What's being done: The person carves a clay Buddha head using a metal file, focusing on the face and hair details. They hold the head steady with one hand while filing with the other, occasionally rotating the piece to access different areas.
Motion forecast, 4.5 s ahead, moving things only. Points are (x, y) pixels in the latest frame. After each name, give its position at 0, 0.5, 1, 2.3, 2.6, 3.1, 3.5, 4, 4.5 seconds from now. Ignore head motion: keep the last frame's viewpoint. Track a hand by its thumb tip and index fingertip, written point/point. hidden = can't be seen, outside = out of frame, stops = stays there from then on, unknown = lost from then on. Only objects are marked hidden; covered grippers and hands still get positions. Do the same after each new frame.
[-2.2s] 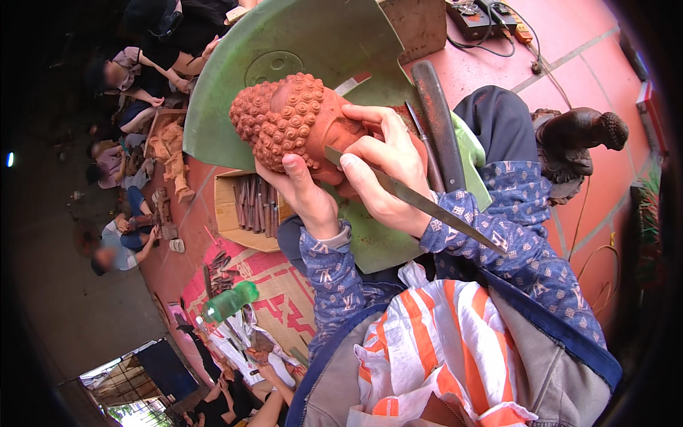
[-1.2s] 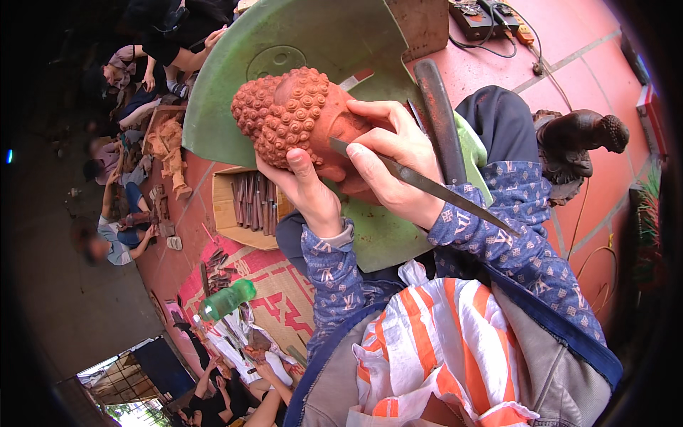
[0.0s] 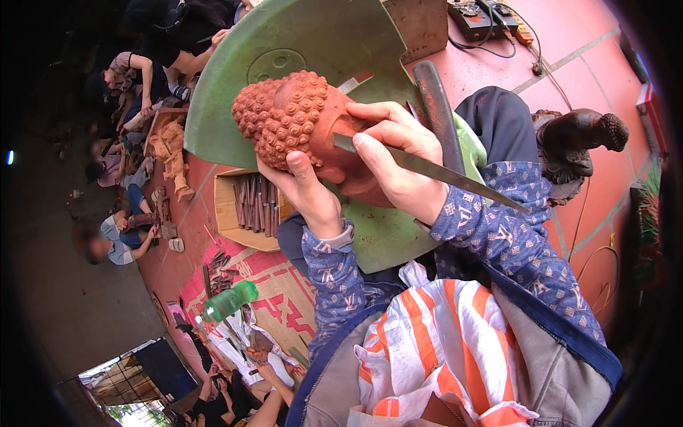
reddish-brown Buddha head: (321, 133) (322, 134) hidden (321, 134) (321, 136) (321, 138) (317, 143) (298, 147) (300, 146)
long flat metal file: (429, 170) (432, 170) (422, 181) (419, 182) (425, 177) (440, 161) (450, 141) (407, 212) (379, 228)
right hand: (358, 143)/(358, 139) (363, 144)/(362, 138) (355, 153)/(356, 145) (353, 156)/(355, 148) (358, 150)/(357, 142) (370, 138)/(360, 131) (389, 112)/(384, 122) (354, 189)/(354, 172) (335, 195)/(328, 180)

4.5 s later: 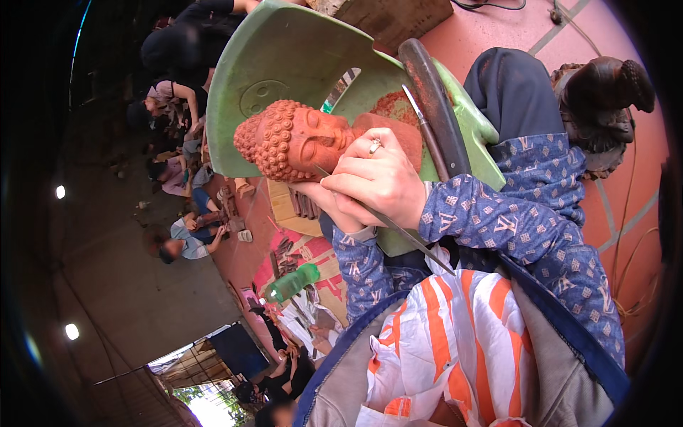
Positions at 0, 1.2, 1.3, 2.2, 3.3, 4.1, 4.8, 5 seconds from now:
reddish-brown Buddha head: (321, 143) (325, 152) (326, 149) (349, 140) (347, 145) stops
long flat metal file: (386, 221) (433, 157) (432, 152) (471, 163) (404, 92) (399, 86) (404, 80) (397, 80)
left hand: (332, 170)/(309, 150) (341, 166)/(305, 153) (351, 161)/(302, 156) (356, 162)/(334, 130) (413, 192)/(312, 166) (413, 195)/(313, 169) (416, 200)/(316, 168) (418, 200)/(318, 168)
right hand: (341, 193)/(330, 182) (382, 123)/(373, 116) (381, 121)/(373, 114) (412, 126)/(402, 120) (346, 122)/(352, 115) (346, 116)/(349, 117) (351, 110)/(347, 109) (342, 131)/(345, 122)

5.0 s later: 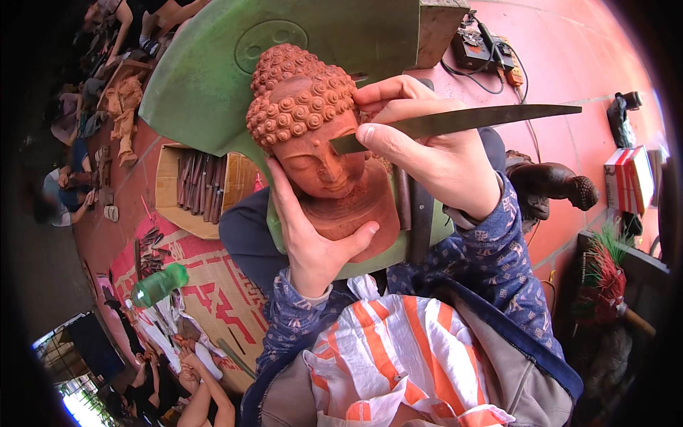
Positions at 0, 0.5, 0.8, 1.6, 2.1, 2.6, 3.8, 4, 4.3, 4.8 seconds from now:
reddish-brown Buddha head: (321, 151) (322, 150) (322, 151) (323, 150) (329, 145) (342, 141) stops
long flat metal file: (456, 121) (440, 119) (434, 117) (435, 127) (451, 206) (454, 202) (425, 227) (420, 228) (434, 218) (459, 208)
left hand: (374, 226)/(270, 160) (376, 226)/(269, 160) (370, 224)/(267, 160) (371, 223)/(267, 159) (376, 224)/(279, 144) (389, 215)/(293, 139) (392, 211)/(292, 142) (395, 215)/(294, 139) (391, 216)/(290, 140) (389, 217)/(290, 141)
right hand: (365, 134)/(362, 125) (389, 116)/(373, 121) (390, 110)/(370, 117) (392, 117)/(371, 117) (375, 164)/(377, 162) (369, 151)/(371, 145) (344, 156)/(350, 147) (338, 164)/(350, 156) (355, 159)/(359, 154) (376, 152)/(373, 151)

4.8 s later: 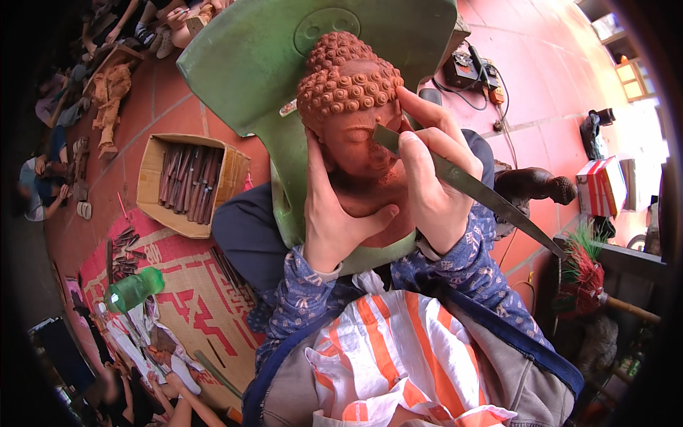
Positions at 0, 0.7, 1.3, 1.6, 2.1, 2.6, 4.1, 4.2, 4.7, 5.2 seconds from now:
reddish-brown Buddha head: (353, 133) (351, 135) (337, 140) (325, 142) (317, 148) (352, 145) (348, 143) (348, 143) (345, 140) (340, 130)
long flat metal file: (472, 187) (470, 191) (460, 251) (457, 239) (496, 172) (449, 111) (445, 106) (456, 120) (460, 190) (444, 205)
left hand: (395, 208)/(305, 129) (393, 209)/(304, 130) (271, 85)/(307, 76) (254, 94)/(282, 81) (253, 122)/(244, 86) (327, 105)/(294, 60) (322, 103)/(293, 56) (319, 103)/(291, 55) (295, 83)/(284, 44) (295, 82)/(283, 42)
right hand: (401, 138)/(396, 138) (396, 145)/(395, 143) (407, 254)/(405, 259) (407, 238)/(403, 241) (450, 197)/(447, 195) (417, 145)/(406, 127) (416, 125)/(405, 106) (424, 130)/(420, 133) (412, 214)/(410, 209) (398, 234)/(395, 226)

